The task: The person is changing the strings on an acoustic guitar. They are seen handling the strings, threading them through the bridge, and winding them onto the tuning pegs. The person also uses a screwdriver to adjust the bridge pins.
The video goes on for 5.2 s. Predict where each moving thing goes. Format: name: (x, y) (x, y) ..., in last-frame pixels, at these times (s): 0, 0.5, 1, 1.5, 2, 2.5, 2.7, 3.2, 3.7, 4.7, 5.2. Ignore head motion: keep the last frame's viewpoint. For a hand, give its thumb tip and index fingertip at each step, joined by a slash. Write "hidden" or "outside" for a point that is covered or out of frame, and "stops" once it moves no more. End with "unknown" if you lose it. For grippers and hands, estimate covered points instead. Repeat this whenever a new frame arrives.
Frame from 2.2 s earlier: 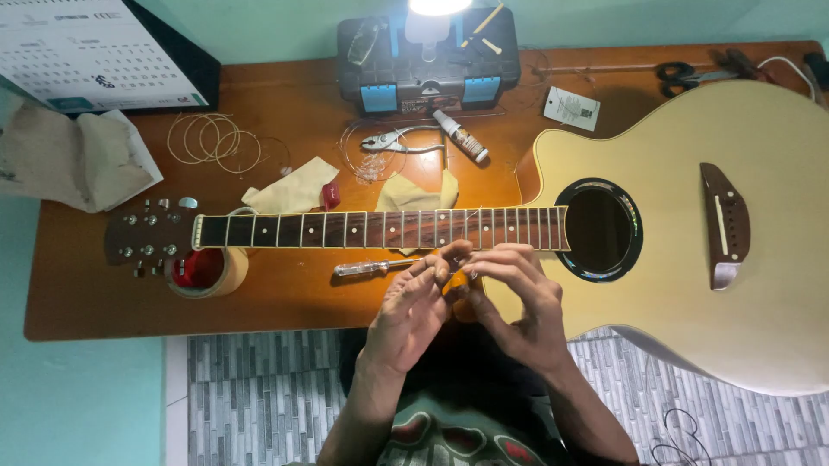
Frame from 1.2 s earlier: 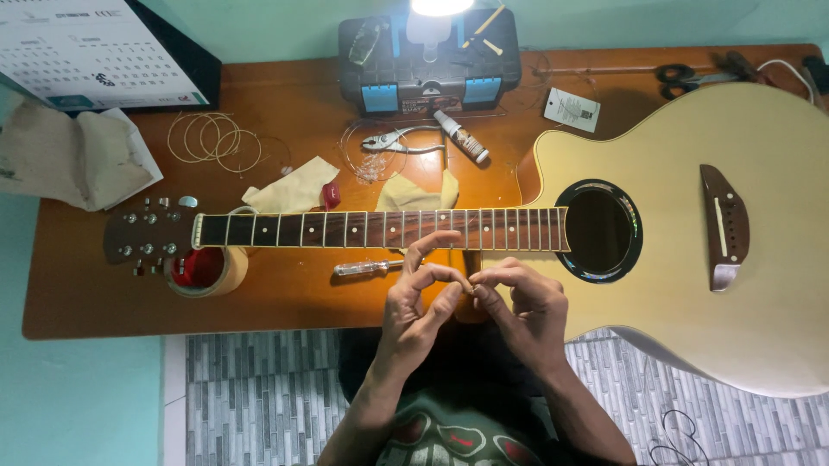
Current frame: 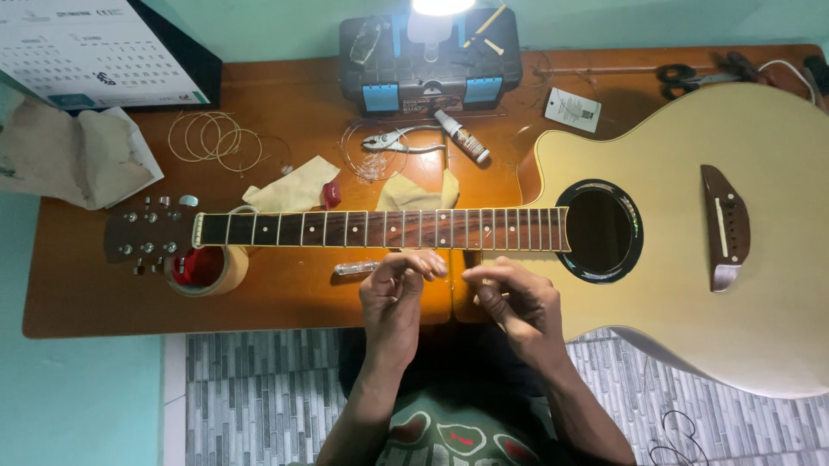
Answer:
left hand: (419, 267)/(432, 274) (439, 274)/(458, 273) (450, 310)/(443, 306) (467, 275)/(475, 277) (459, 271)/(461, 266) (460, 278)/(461, 271) (445, 271)/(442, 250) (454, 280)/(450, 263) (471, 291)/(477, 277) (437, 268)/(441, 269) (429, 263)/(437, 270)
right hand: (477, 284)/(464, 273) (491, 276)/(477, 277) (489, 281)/(474, 278) (473, 284)/(460, 279) (471, 287)/(455, 277) (466, 291)/(449, 287) (467, 291)/(452, 288) (476, 288)/(464, 285) (473, 296)/(462, 290) (476, 291)/(465, 282) (472, 292)/(459, 284)

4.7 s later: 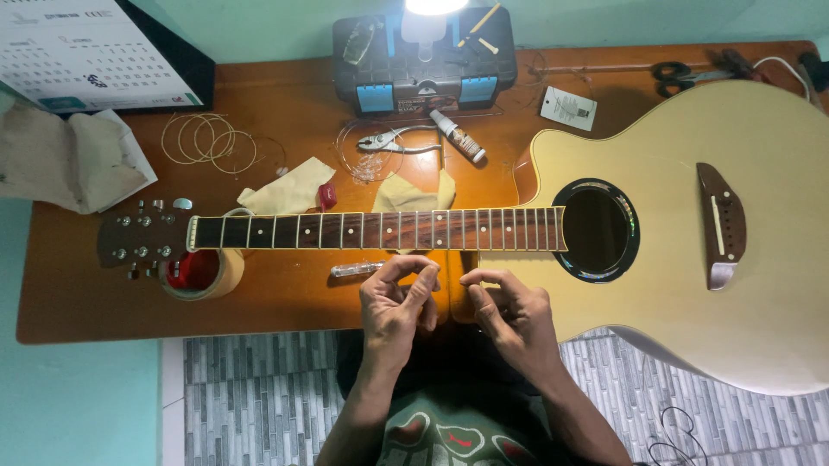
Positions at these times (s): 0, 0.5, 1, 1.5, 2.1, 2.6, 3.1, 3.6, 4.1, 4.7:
thin metal guitar string: (453, 277) (450, 277) (437, 281) (447, 284) (428, 300) (451, 298) (405, 296) (456, 294) (452, 288) (453, 285)
left hand: (433, 268)/(437, 269) (425, 264)/(433, 270) (423, 266)/(442, 267) (405, 268)/(422, 274) (305, 248)/(384, 268) (427, 301)/(425, 280) (398, 295)/(400, 297) (446, 311)/(450, 303) (448, 294)/(451, 291) (443, 287)/(421, 253)
right hand: (473, 290)/(461, 282) (468, 292)/(455, 284) (476, 317)/(434, 289) (460, 310)/(460, 286) (462, 313)/(451, 309) (469, 304)/(456, 310) (415, 307)/(403, 288) (472, 273)/(456, 282) (463, 284)/(450, 281) (457, 295)/(457, 282)

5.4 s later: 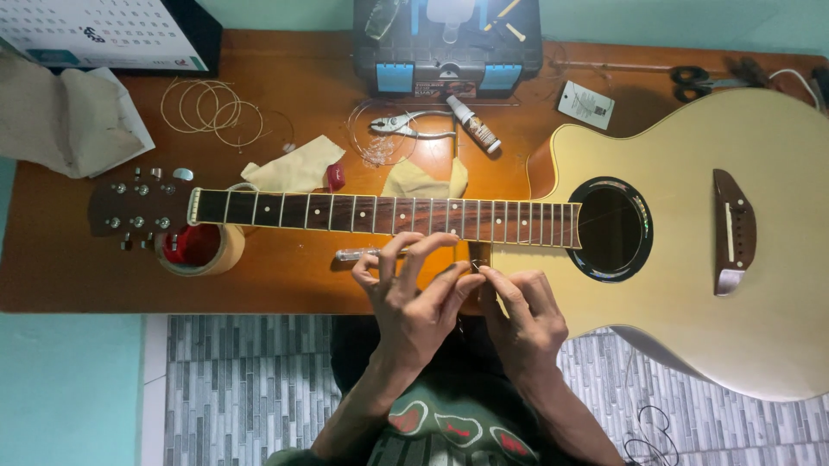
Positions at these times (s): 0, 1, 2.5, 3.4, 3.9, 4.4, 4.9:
thin metal guitar string: (474, 268) (469, 272) (463, 279) (466, 281) (457, 283) (452, 294) (456, 292)
left hand: (483, 275)/(470, 270) (453, 269)/(467, 267) (458, 279)/(458, 272) (456, 279)/(465, 275) (454, 279)/(452, 294) (460, 298)/(436, 313) (458, 295)/(441, 314)
right hand: (483, 278)/(484, 266) (480, 276)/(476, 268) (472, 288)/(460, 283) (484, 276)/(469, 277) (469, 284)/(459, 280) (465, 290)/(456, 292) (468, 287)/(458, 287)

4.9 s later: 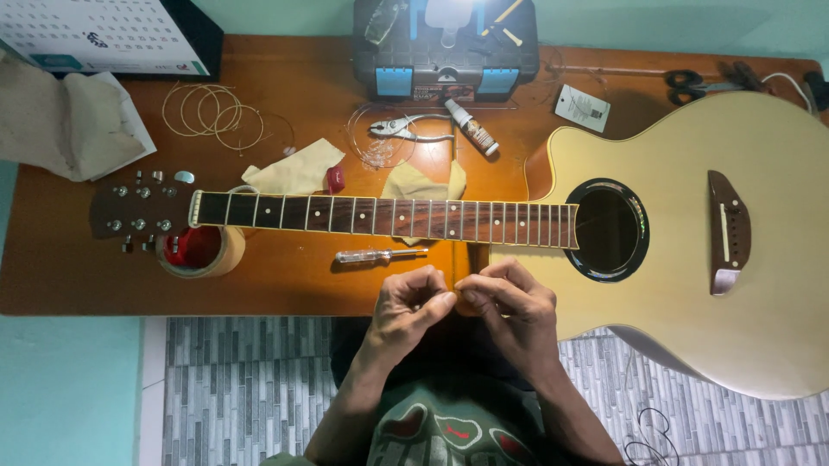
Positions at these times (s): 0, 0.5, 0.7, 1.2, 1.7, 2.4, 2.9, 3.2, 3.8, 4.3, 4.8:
thin metal guitar string: (456, 291) (464, 296) (463, 303) (465, 299) (461, 290) (456, 335) (462, 337) (459, 373) (457, 336) (504, 305) (456, 309)
left hand: (458, 295)/(441, 313) (464, 298)/(464, 325) (453, 287)/(454, 312) (457, 293)/(458, 315) (461, 292)/(471, 296) (317, 280)/(350, 231) (335, 254)/(315, 205) (336, 264)/(294, 225) (463, 353)/(462, 318) (447, 349)/(455, 347) (465, 318)/(469, 306)
right hand: (468, 287)/(458, 287) (478, 294)/(466, 290) (487, 307)/(470, 309) (473, 293)/(485, 309) (473, 286)/(458, 282) (457, 331)/(456, 330) (462, 332)/(468, 334) (476, 389)/(488, 387) (455, 335)/(464, 335) (555, 262)/(542, 291) (461, 329)/(454, 312)

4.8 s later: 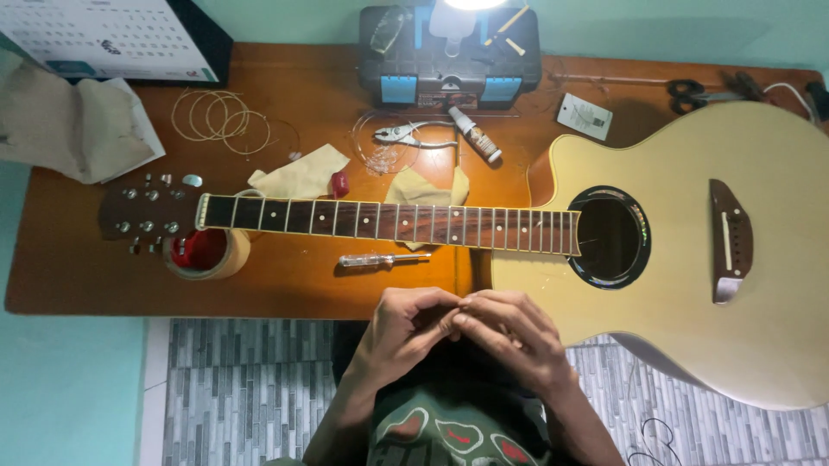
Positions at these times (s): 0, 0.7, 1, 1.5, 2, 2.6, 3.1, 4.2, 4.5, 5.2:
thin metal guitar string: (457, 312) (468, 312) (477, 311) (468, 311) (472, 300) (468, 299) (471, 301) (486, 294) (483, 290) (482, 288)
left hand: (467, 321)/(470, 309) (464, 318)/(467, 320) (468, 329)/(471, 330) (455, 300)/(467, 300) (466, 298)/(471, 297) (466, 298)/(472, 295) (467, 299)/(471, 299) (464, 292)/(474, 284) (458, 286)/(467, 282) (455, 286)/(464, 289)
right hand: (463, 332)/(456, 315) (482, 305)/(467, 300) (497, 286)/(484, 298) (477, 321)/(487, 308) (476, 299)/(474, 299) (469, 297)/(469, 297) (473, 295)/(472, 310) (505, 290)/(507, 292) stops

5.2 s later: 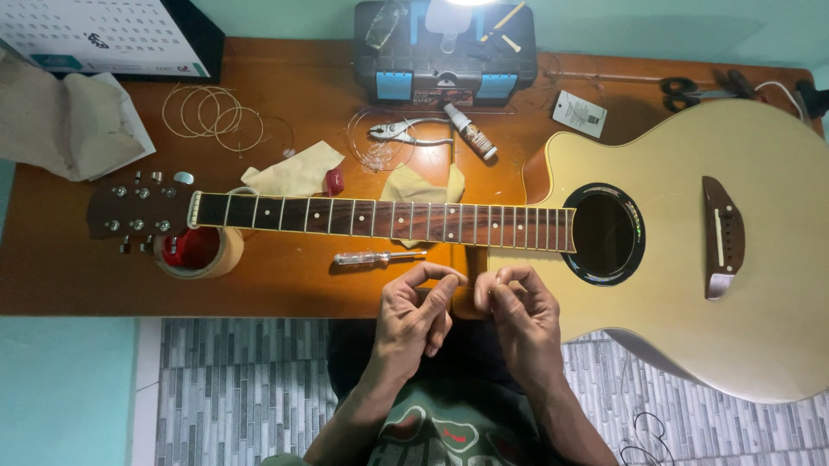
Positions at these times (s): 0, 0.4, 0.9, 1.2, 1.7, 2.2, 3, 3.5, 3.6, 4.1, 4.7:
left hand: (452, 283)/(461, 286) (458, 288)/(461, 293) (442, 281)/(440, 285) (449, 283)/(452, 287) (448, 281)/(450, 279) (450, 282)/(455, 279) (473, 295)/(471, 297) (453, 285)/(454, 284) (449, 283)/(451, 283) (409, 279)/(451, 267) (477, 309)/(478, 303)
right hand: (500, 288)/(498, 291) (515, 285)/(514, 289) (548, 290)/(539, 286) (530, 287)/(527, 281) (485, 308)/(480, 300) (475, 308)/(476, 309) (490, 298)/(490, 294) (479, 312)/(483, 311) (492, 304)/(491, 306) (495, 298)/(492, 303) (489, 301)/(485, 298)

